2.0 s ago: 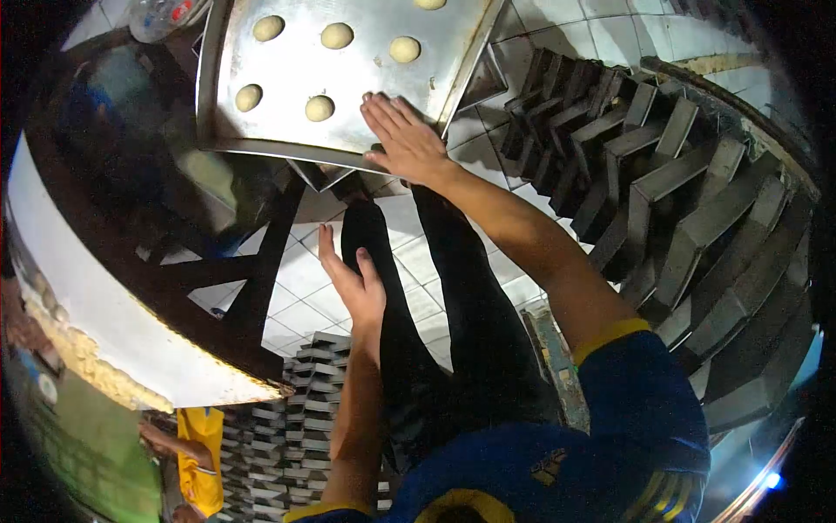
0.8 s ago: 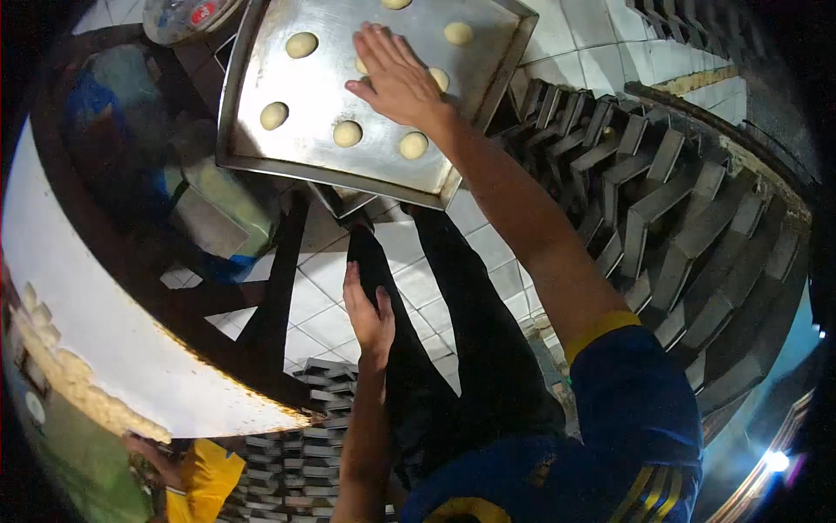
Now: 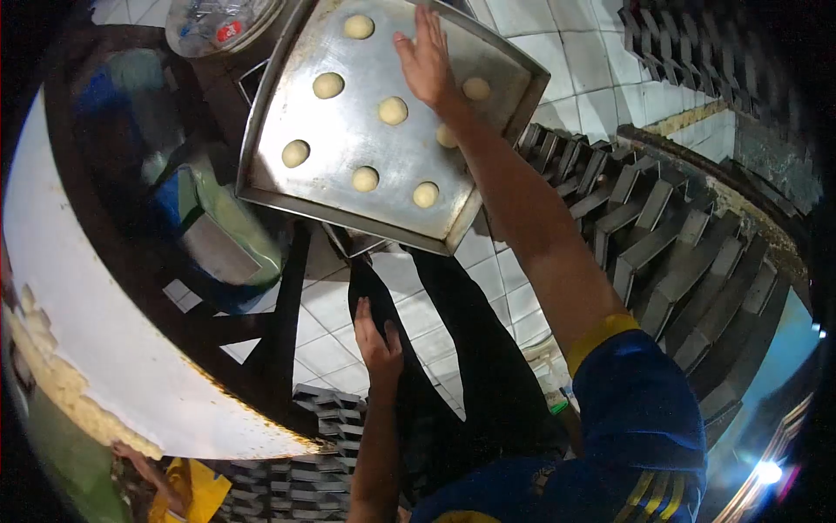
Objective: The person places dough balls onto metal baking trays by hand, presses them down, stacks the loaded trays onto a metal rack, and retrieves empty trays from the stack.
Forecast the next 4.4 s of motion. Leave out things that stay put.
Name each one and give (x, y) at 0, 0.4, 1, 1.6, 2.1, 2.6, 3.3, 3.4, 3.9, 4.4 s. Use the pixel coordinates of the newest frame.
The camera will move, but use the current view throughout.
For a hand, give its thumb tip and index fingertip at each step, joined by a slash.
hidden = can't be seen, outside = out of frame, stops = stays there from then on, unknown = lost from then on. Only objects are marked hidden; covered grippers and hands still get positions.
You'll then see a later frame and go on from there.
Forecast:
shiny metal baking tray: (389, 118) (389, 118) (389, 118) (389, 118) (388, 111) (743, 354) (764, 420) (751, 413) (721, 411) (731, 461)
left hand: (387, 323)/(367, 301) (387, 325)/(366, 303) (396, 338)/(377, 318) (386, 309)/(360, 290) (358, 224)/(345, 210) outside/(361, 521) (750, 475)/(761, 447) (751, 446)/(755, 428) (731, 415)/(752, 381) (708, 477)/(737, 460)
right hand: (387, 39)/(415, 7) (328, 38)/(343, 5) (272, 121)/(269, 76) (286, 148)/(278, 103) (579, 295)/(560, 254) (568, 449)/(552, 436) (585, 428)/(575, 416) (582, 432)/(573, 421) (570, 427)/(559, 417) (576, 403)/(562, 393)

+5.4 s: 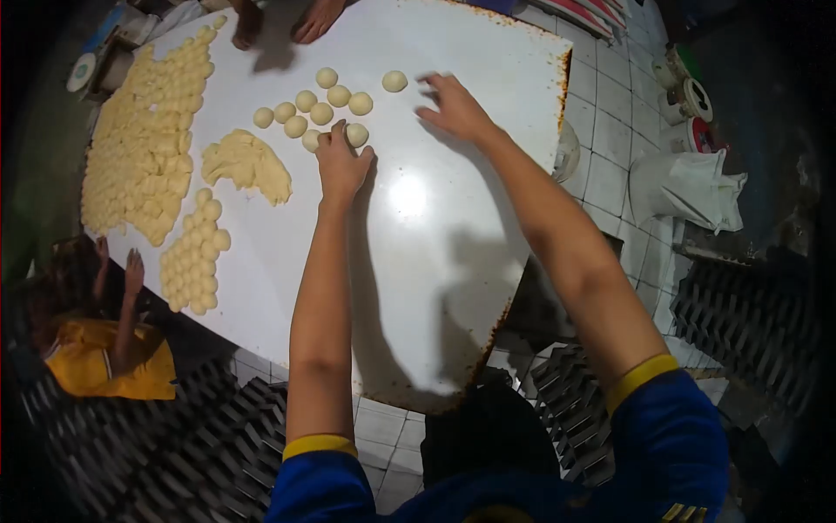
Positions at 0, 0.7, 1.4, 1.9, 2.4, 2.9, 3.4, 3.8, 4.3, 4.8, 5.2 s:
dough ball: (355, 135) (535, 266) (542, 236) hidden hidden hidden hidden (541, 235) stops
dough ball: (395, 81) (600, 244) (573, 249) stops
dough ball: hidden hidden hidden hidden hidden (398, 151) (318, 139) (506, 261) (552, 269) (543, 268) (536, 268)
dough ball: hidden hidden hidden hidden hidden (427, 124) (360, 106) (569, 219) (571, 279) (565, 279) (560, 278)
left hand: (367, 150)/(344, 120) (554, 276)/(549, 249) (548, 245)/(552, 231) (553, 247)/(555, 228) (554, 247)/(555, 225) (453, 203)/(426, 179) (325, 141)/(305, 128) (502, 268)/(482, 252) (551, 275)/(551, 263) stops
right hand: (415, 110)/(419, 79) (594, 247)/(601, 232) (567, 252)/(573, 244) (559, 253)/(571, 237) (564, 252)/(574, 237) (520, 183)/(521, 156) (361, 108)/(364, 88) (565, 229)/(557, 207) (567, 283)/(574, 275) (555, 285)/(566, 266) (569, 277)/(578, 260)

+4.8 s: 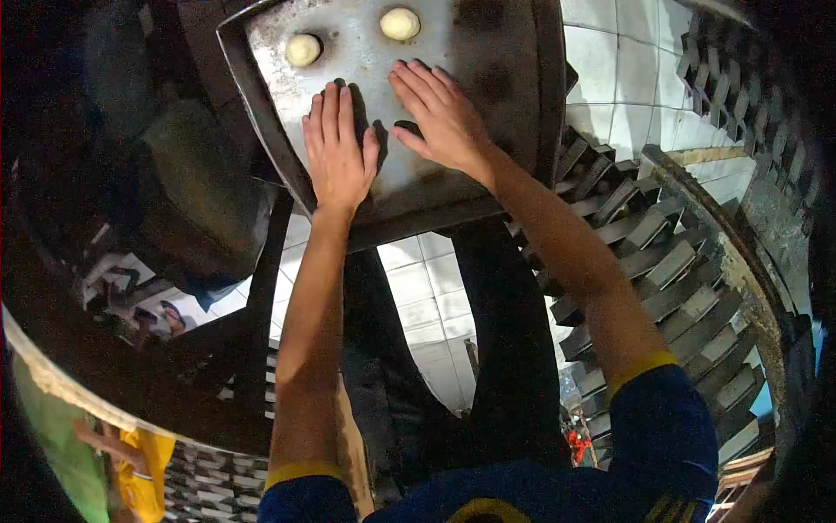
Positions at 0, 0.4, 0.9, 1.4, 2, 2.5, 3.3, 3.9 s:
dough ball: hidden hidden hidden hidden hidden (71, 449) (501, 27) (499, 22)
dough ball: hidden hidden hidden hidden hidden (93, 487) (512, 89) (505, 88)
left hand: (371, 130)/(344, 89) (364, 130)/(333, 90) (354, 175)/(285, 127) unknown
right hand: (397, 129)/(393, 76) (410, 100)/(422, 44) (391, 97)/(397, 41) unknown

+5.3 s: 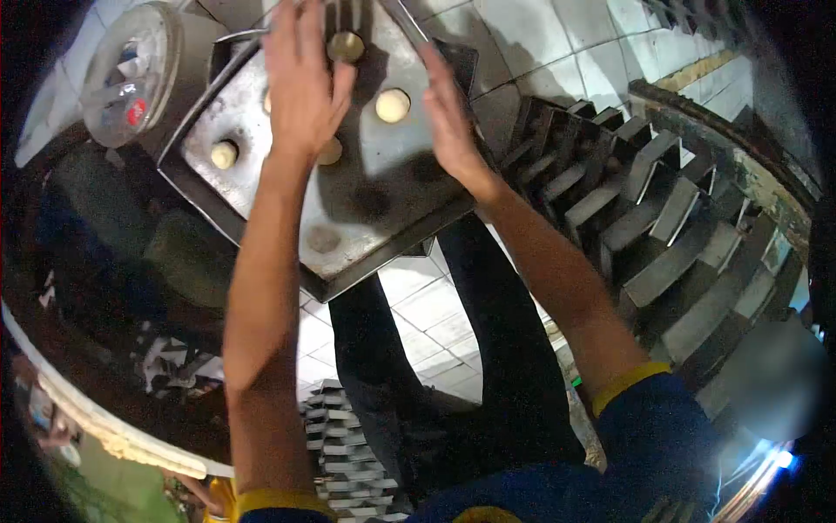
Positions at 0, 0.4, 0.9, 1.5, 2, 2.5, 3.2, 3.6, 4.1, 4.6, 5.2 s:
dough ball: hidden hidden (82, 441) (153, 514) (308, 259) hidden hidden (323, 255) stops
dough ball: hidden hidden (65, 423) (71, 439) (370, 223) hidden hidden (372, 206) stops
left hand: (339, 58)/(314, 1) (124, 496)/(98, 490) (83, 431)/(73, 437) (162, 511)/(143, 508) (323, 265)/(302, 253) (342, 262)/(315, 237) (343, 258)/(319, 229) (340, 354)/(300, 336) (155, 455)/(138, 451) (158, 449)/(139, 445) (152, 446)/(142, 439)
right hand: (408, 102)/(410, 55) (89, 253)/(101, 186) (73, 433)/(60, 425) unknown

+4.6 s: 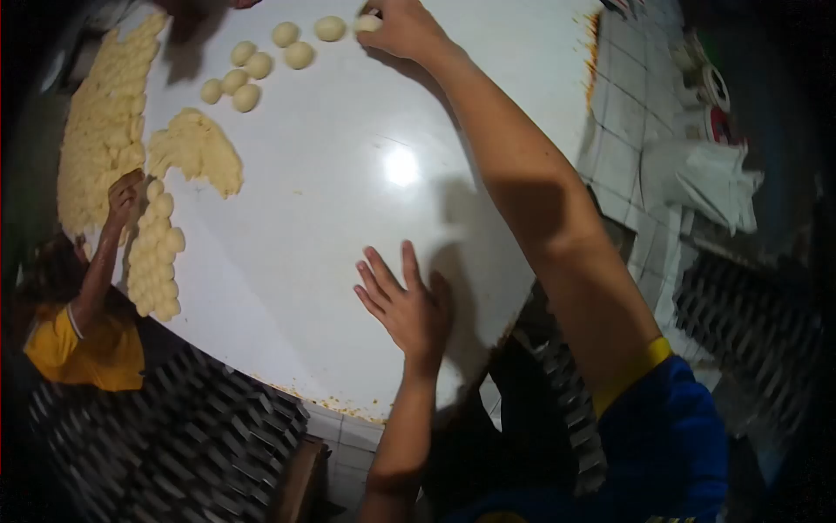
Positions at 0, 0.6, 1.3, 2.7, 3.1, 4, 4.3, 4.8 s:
dark stained baking tray: (567, 284) (567, 284) (567, 284) (569, 269) (630, 304) outside (650, 516) (652, 521)
dough ball: (368, 24) (615, 337) hidden outside stops
left hand: (430, 276)/(403, 244) (435, 268)/(395, 243) (416, 266)/(388, 232) (432, 266)/(382, 239) (431, 271)/(401, 242) (513, 393)/(507, 372) (544, 431)/(557, 415) (509, 436)/(509, 419)
right hand: (363, 34)/(365, 24) (603, 331)/(610, 330) (581, 304)/(600, 308) (547, 331)/(551, 328) (611, 378)/(618, 366) outside outside outside

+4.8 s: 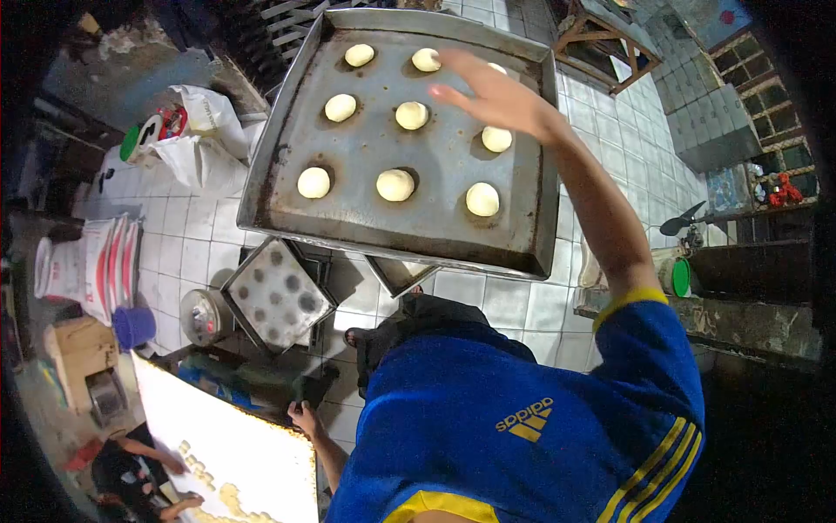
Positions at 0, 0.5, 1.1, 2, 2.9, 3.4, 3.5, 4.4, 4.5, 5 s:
dough ball: hidden hidden hidden hidden hidden hidden hidden (191, 465) (194, 463) (168, 423)
left hand: (302, 399)/(289, 400) (348, 423)/(338, 424) (368, 424)/(361, 425) (347, 410)/(341, 409) unknown
right hand: (434, 89)/(441, 57) (397, 29)/(397, 26) (342, 6)/(329, 16) (400, 74)/(380, 71) (166, 367)/(163, 371) (74, 292)/(79, 329) (73, 290)/(76, 329) (195, 467)/(189, 465) (196, 462)/(192, 462) (173, 426)/(166, 420)

